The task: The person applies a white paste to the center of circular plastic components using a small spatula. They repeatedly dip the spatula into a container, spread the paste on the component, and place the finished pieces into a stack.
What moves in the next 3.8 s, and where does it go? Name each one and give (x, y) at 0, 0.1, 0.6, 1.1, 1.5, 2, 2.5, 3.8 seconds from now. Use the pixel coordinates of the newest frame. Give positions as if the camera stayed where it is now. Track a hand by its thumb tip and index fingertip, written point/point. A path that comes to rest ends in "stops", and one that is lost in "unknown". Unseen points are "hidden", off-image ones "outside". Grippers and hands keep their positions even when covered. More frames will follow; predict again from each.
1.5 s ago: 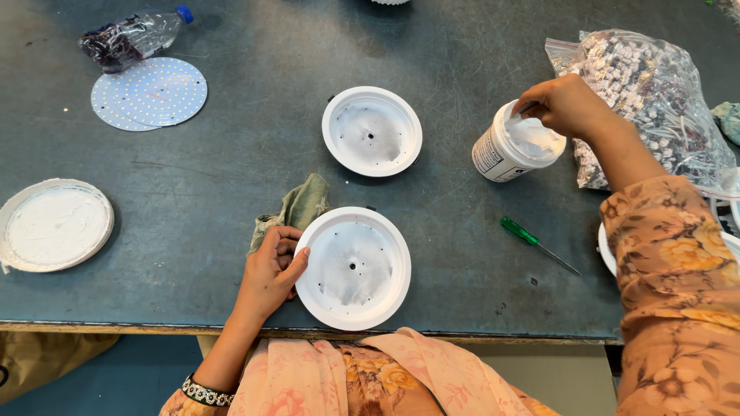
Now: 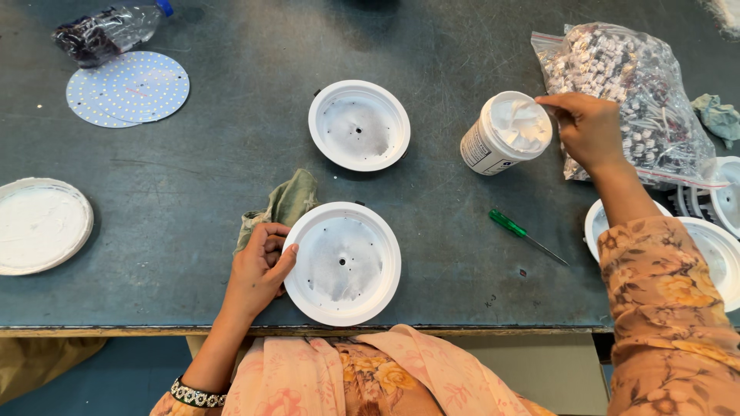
white round plastic housing: (342, 263) (342, 260) (384, 247) (392, 241) (391, 241) (388, 244) (390, 243) (392, 237)
small paste spatula: (530, 105) (531, 109) (537, 111) (540, 106) (529, 124) (562, 104) (563, 113) (391, 212)
left hand: (294, 246)/(288, 233) (295, 244)/(289, 230) (348, 227)/(345, 217) (354, 230)/(348, 215) (350, 230)/(346, 215) (349, 232)/(344, 218) (350, 231)/(345, 218) (353, 209)/(361, 200)
right hand: (554, 109)/(540, 100) (554, 111)/(542, 100) (567, 117)/(547, 105) (578, 117)/(557, 102) (557, 125)/(542, 120) (574, 109)/(577, 100) (577, 112)/(584, 102) (406, 233)/(393, 218)

